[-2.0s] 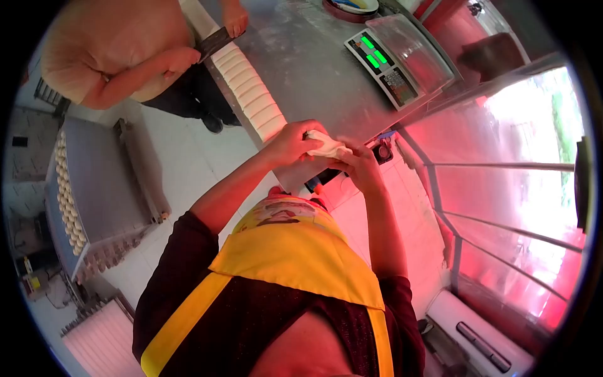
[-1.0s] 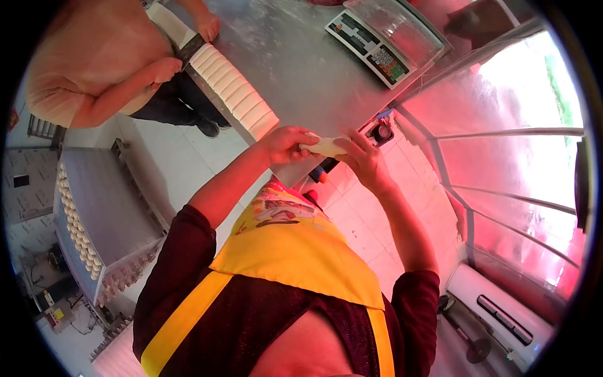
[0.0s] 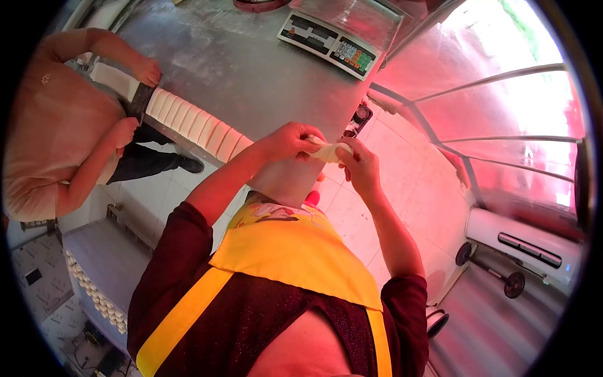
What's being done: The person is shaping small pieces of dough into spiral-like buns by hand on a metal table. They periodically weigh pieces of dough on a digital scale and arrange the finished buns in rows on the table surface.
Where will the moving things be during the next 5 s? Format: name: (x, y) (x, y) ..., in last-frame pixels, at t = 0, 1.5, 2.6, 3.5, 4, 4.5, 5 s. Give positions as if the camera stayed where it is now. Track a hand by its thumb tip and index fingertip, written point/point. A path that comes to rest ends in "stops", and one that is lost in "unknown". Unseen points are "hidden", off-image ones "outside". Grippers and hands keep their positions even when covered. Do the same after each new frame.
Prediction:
dough piece: (329, 151) (329, 138) (311, 122) (308, 128) stops
left hand: (318, 149)/(323, 147) (318, 144)/(322, 141) (306, 121)/(307, 119) (301, 129)/(304, 122) stops
right hand: (334, 158)/(339, 146) (338, 129)/(337, 119) (317, 127)/(316, 129) (314, 133)/(319, 130) stops

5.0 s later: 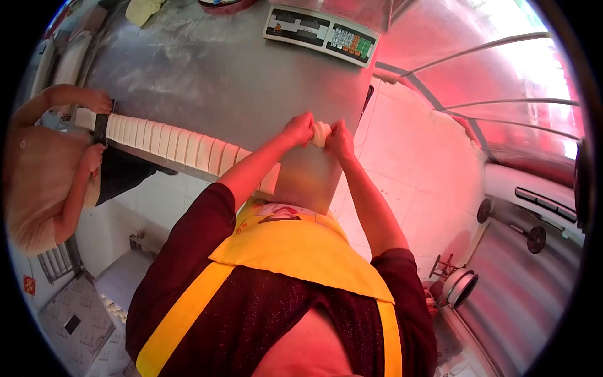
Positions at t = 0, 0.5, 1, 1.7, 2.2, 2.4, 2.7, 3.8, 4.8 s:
dough piece: (320, 134) (321, 134) (332, 100) stops
dough piece: (269, 179) (269, 179) (269, 179) (269, 179) (293, 153) (300, 147) (294, 144) (303, 149) (306, 144)
left hand: (310, 132)/(310, 128) (314, 128)/(311, 124) (325, 94)/(322, 87) (255, 127)/(256, 119) (271, 141)/(289, 147) (293, 141)/(291, 142) (286, 130)/(294, 140) (298, 141)/(297, 135) (299, 142)/(299, 134)
right hand: (326, 133)/(333, 130) (327, 132)/(333, 131) (340, 99)/(345, 99) (276, 169)/(279, 153) (298, 156)/(300, 147) (306, 149)/(309, 141) (302, 161)/(301, 144) (308, 131)/(302, 135) (313, 147)/(315, 141)

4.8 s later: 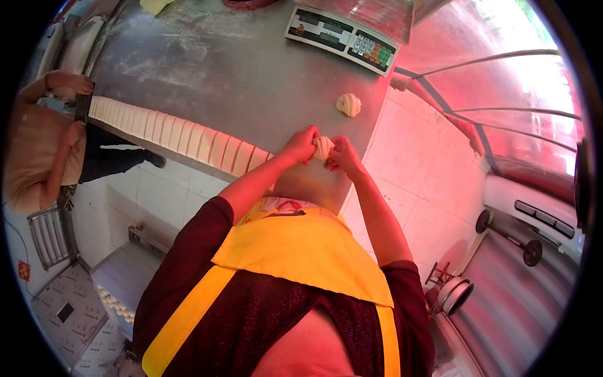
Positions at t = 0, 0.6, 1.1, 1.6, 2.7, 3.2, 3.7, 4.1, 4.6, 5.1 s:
dough piece: (322, 148) (324, 148) (328, 95) stops
dough piece: (266, 170) (266, 170) (266, 170) (266, 170) (299, 145) (304, 146) (304, 145) (320, 148) (323, 144) (321, 154)
left hand: (316, 146)/(316, 138) (315, 143)/(315, 138) (319, 92)/(323, 86) (269, 121)/(268, 112) (292, 139)/(292, 142) (298, 134)/(300, 141) (297, 134)/(299, 128) (314, 152)/(314, 144) (317, 142)/(318, 137) (315, 155)/(315, 146)
right hand: (330, 151)/(331, 146) (333, 145)/(337, 139) (344, 143)/(344, 139) (276, 168)/(281, 152) (305, 148)/(309, 140) (317, 158)/(317, 139) (314, 161)/(307, 147) (324, 132)/(321, 134) (331, 139)/(326, 145) (328, 155)/(332, 147)

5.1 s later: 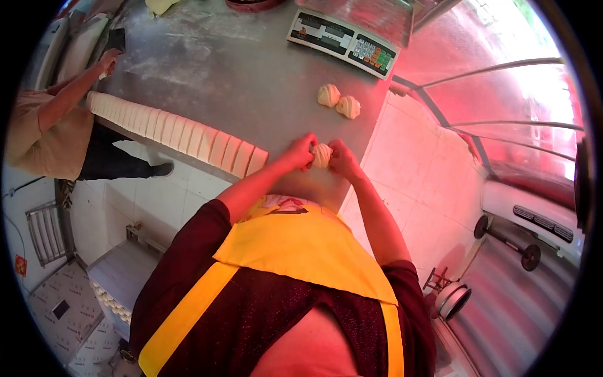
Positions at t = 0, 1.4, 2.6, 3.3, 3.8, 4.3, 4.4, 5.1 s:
dough piece: (320, 156) (306, 87) stops
dough piece: (255, 163) (255, 163) (308, 153) (364, 13) (370, 17) (373, 21) (370, 19) (293, 126)
left hand: (314, 156)/(315, 147) (275, 95)/(275, 84) (305, 150)/(302, 138) (271, 147)/(272, 145) (289, 128)/(290, 126) (280, 124)/(282, 124) (279, 122)/(282, 123) (297, 122)/(311, 131)
right hand: (327, 156)/(331, 148) (287, 146)/(294, 144) (315, 157)/(313, 151) (372, 10)/(385, 8) (409, 38)/(416, 39) (382, 21)/(387, 20) (372, 18)/(379, 20) (312, 121)/(303, 97)

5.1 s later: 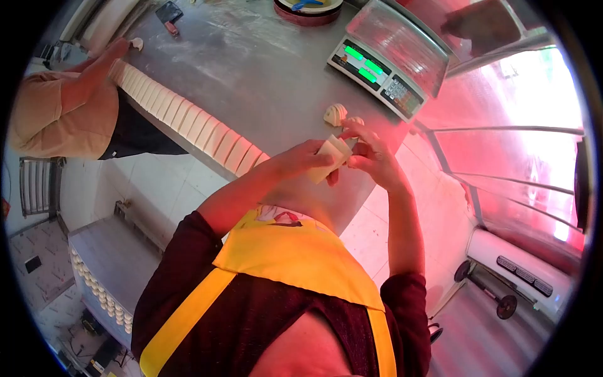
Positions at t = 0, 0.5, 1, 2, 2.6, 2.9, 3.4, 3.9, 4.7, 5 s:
dough piece: (329, 158) (310, 191) (290, 178) (333, 162) (342, 178) (345, 180) (331, 176) (329, 178) (313, 108) (316, 104)
left hand: (336, 157)/(343, 166) (321, 170)/(332, 191) (302, 171)/(307, 175) (331, 149)/(328, 144) (338, 180)/(342, 173) (343, 169)/(344, 163) (325, 171)/(326, 167) (321, 178)/(323, 170) (304, 105)/(304, 102) (293, 95)/(293, 85)
right hand: (347, 158)/(344, 133) (331, 187)/(329, 175) (314, 148)/(305, 142) (338, 167)/(338, 154) (348, 159)/(345, 163) (351, 161)/(342, 166) (336, 180)/(338, 177) (334, 184)/(339, 178) (330, 168)/(328, 166) (285, 161)/(293, 160)

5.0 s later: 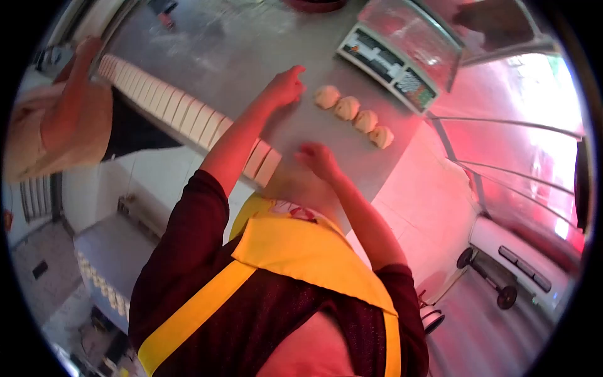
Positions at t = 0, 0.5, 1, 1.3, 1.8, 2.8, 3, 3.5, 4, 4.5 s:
dough piece: (268, 168) (294, 164) (331, 170) (342, 177) (356, 179) (341, 173) (340, 174) (341, 172) (327, 156) (307, 90)
left hand: (302, 87)/(302, 77) (270, 134)/(293, 153) (326, 159)/(326, 159) (337, 172)/(335, 168) (344, 187)/(349, 181) (332, 170)/(338, 164) (333, 175)/(336, 168) (334, 171)/(334, 164) (317, 153)/(317, 146) (280, 88)/(281, 76)
right hand: (296, 157)/(303, 155) (300, 169)/(306, 155) (335, 177)/(343, 166) (350, 184)/(352, 171) (360, 173)/(358, 170) (346, 177)/(349, 168) (345, 178)/(348, 168) (349, 174)/(349, 168) (343, 165)/(342, 157) (283, 145)/(291, 139)

